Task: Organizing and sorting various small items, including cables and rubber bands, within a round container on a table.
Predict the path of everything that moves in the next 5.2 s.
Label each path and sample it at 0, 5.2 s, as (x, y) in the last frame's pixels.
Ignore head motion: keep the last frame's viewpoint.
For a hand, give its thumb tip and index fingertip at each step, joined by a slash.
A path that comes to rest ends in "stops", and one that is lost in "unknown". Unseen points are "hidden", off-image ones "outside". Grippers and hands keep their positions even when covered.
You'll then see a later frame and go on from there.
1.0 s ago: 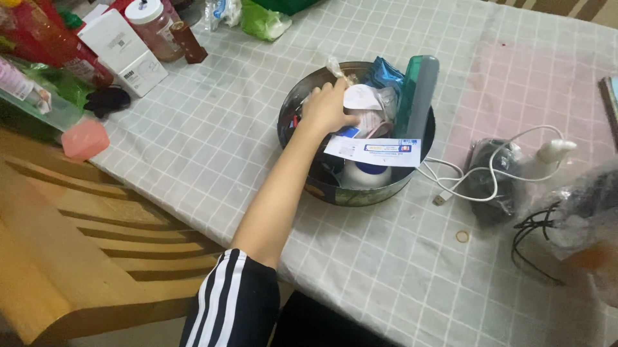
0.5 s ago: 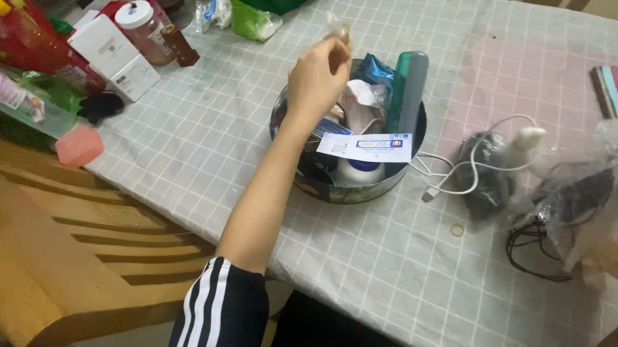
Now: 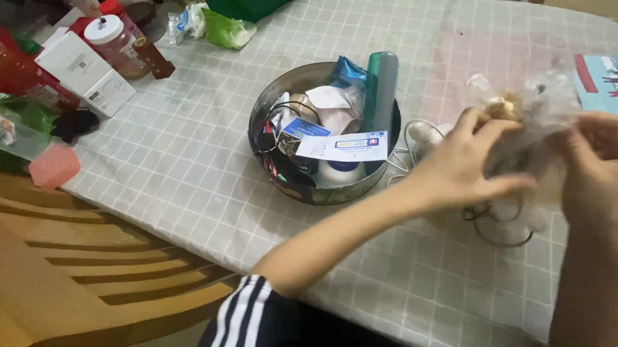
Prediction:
small knotted plastic bag with yellowish contents: (500, 104) (451, 223)
clear plastic bag of rubber bands: (546, 178) (567, 230)
bubble wrap pouch with black cable: (521, 149) (536, 183)
left hand: (514, 175)/(511, 122) (437, 226)/(454, 213)
right hand: (562, 124)/(557, 119) (587, 168)/(574, 164)

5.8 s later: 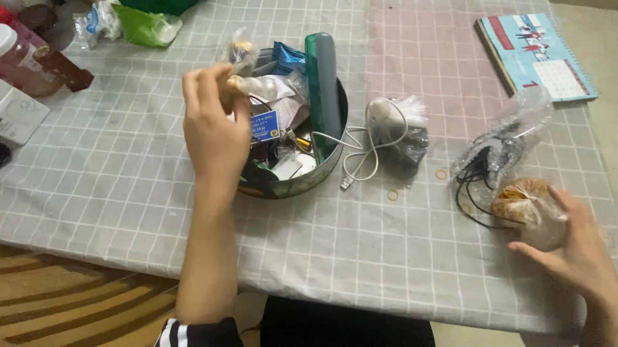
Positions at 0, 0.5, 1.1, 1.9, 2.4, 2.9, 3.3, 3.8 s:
small knotted plastic bag with yellowish contents: (238, 60) (276, 105) stops
clear plastic bag of rubber bands: (530, 207) (492, 221) (448, 204) (404, 202) (431, 202) (419, 208) stops
left hand: (243, 92)/(234, 68) (439, 210)/(446, 186) (415, 184)/(415, 168) (388, 168)/(397, 159) (412, 209)/(415, 193) (423, 226)/(425, 190) (413, 204)/(408, 188) (418, 212)/(414, 185)
right hand: (512, 244)/(556, 187) (507, 192)/(506, 160) (507, 174)/(472, 162) (447, 204)/(448, 193) (455, 204)/(459, 201) (441, 206)/(452, 201) (433, 217)/(445, 207) (447, 208)/(452, 189)

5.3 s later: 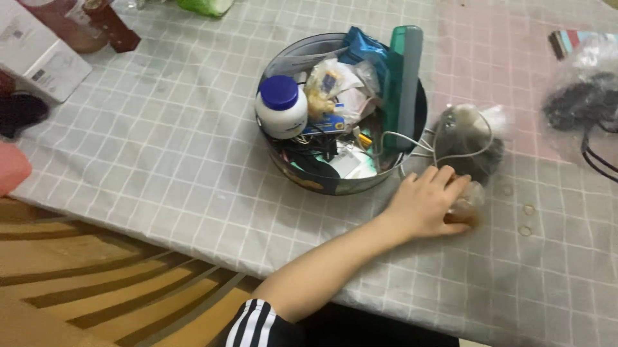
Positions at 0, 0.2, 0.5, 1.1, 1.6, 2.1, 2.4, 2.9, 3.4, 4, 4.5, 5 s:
clear plastic bag of rubber bands: (465, 205) (466, 197) (458, 201) (496, 193) (541, 181) (493, 207) (453, 211) (447, 237) (467, 251) (455, 261) (474, 239) (473, 232)
bubble wrap pouch with black cable: hidden (526, 49) (353, 76) (399, 90) stops
left hand: (467, 231)/(467, 179) (468, 218)/(470, 171) (470, 215)/(469, 175) (479, 185)/(483, 170) (525, 158)/(525, 148) (495, 187)/(485, 181) (462, 168)/(466, 163) (472, 191)/(473, 185) (497, 212)/(490, 208) (478, 237)/(468, 232) (470, 223)/(461, 217) (460, 205)/(471, 189)

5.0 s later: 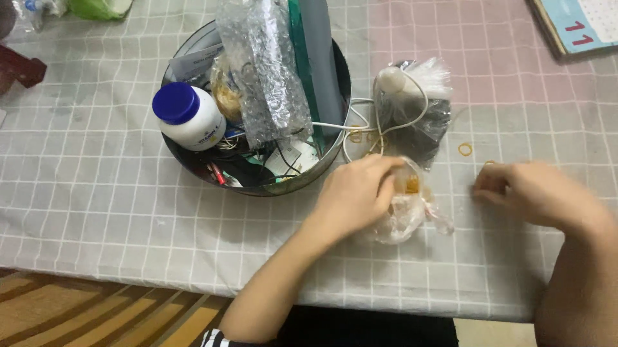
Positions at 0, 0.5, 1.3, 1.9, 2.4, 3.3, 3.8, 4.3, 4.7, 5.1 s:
clear plastic bag of rubber bands: (408, 204) (406, 215) (401, 233) (376, 224) (386, 235) (389, 229) (374, 239) (383, 238) (385, 239) (379, 228)
left hand: (391, 179)/(402, 160) (395, 188)/(416, 168) (418, 182)/(433, 170) (347, 191)/(352, 173) (383, 187)/(390, 172) (416, 181)/(416, 159) (381, 208)/(378, 200) (407, 196)/(416, 187) (408, 188)/(417, 177) (382, 175)/(402, 165)
right hand: (477, 194)/(484, 187) (453, 180)/(445, 164) (420, 208)/(426, 195) (466, 154)/(471, 150) (420, 211)/(417, 192) (421, 210)/(411, 195) (422, 193)/(411, 172) (429, 174)/(430, 167) (408, 215)/(403, 205) (430, 185)/(428, 176)

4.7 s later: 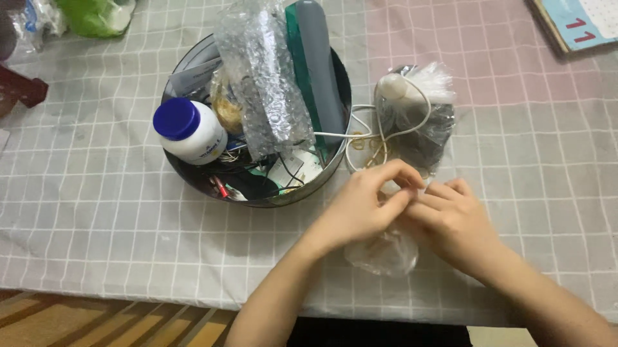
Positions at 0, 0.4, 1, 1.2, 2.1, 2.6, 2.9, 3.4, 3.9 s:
clear plastic bag of rubber bands: (384, 243) (378, 232) (381, 258) (381, 258) (385, 243) (383, 243) (394, 239) (398, 247) (389, 236)
left hand: (408, 192)/(417, 181) (381, 178)/(401, 169) (403, 214)/(421, 202) (403, 234)/(405, 226) (394, 181)/(401, 163) (395, 181)/(403, 168) (397, 185)/(405, 173) (396, 203)/(401, 199) (393, 179)/(387, 170)
right hand: (408, 218)/(403, 208) (430, 187)/(428, 178) (413, 234)/(411, 226) (419, 191)/(411, 179) (415, 214)/(406, 200) (410, 215)/(403, 202) (420, 210)/(420, 193) (424, 187)/(421, 175) (422, 187)/(422, 174)

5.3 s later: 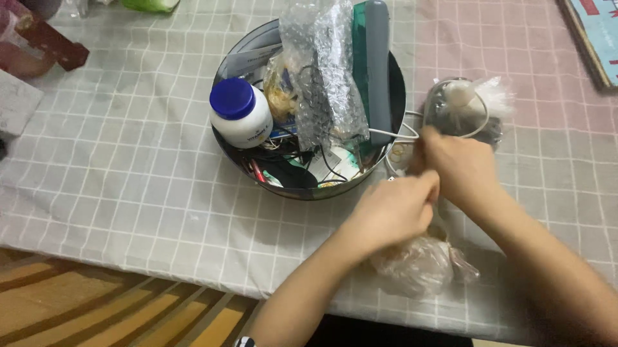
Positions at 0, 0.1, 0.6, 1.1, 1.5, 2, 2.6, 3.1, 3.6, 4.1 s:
clear plastic bag of rubber bands: (417, 260) (410, 254) (415, 254) (423, 260) (424, 260) (422, 247) (448, 233) (442, 242) (447, 237) (443, 234)
left hand: (422, 208)/(424, 200) (421, 192)/(421, 182) (413, 200)/(415, 189) (404, 211)/(408, 201) (398, 215)/(404, 202) (425, 184)/(431, 174) (432, 211)/(429, 206) (431, 209)/(438, 183) (431, 224)/(452, 180) (424, 229)/(446, 185)
right hand: (424, 150)/(431, 143) (438, 156)/(446, 148) (435, 224)/(430, 219) (437, 183)/(439, 177) (414, 166)/(418, 159) (451, 217)/(441, 204) (472, 212)/(464, 197) (456, 224)/(446, 203) (477, 199)/(481, 183) (462, 210)/(472, 200)

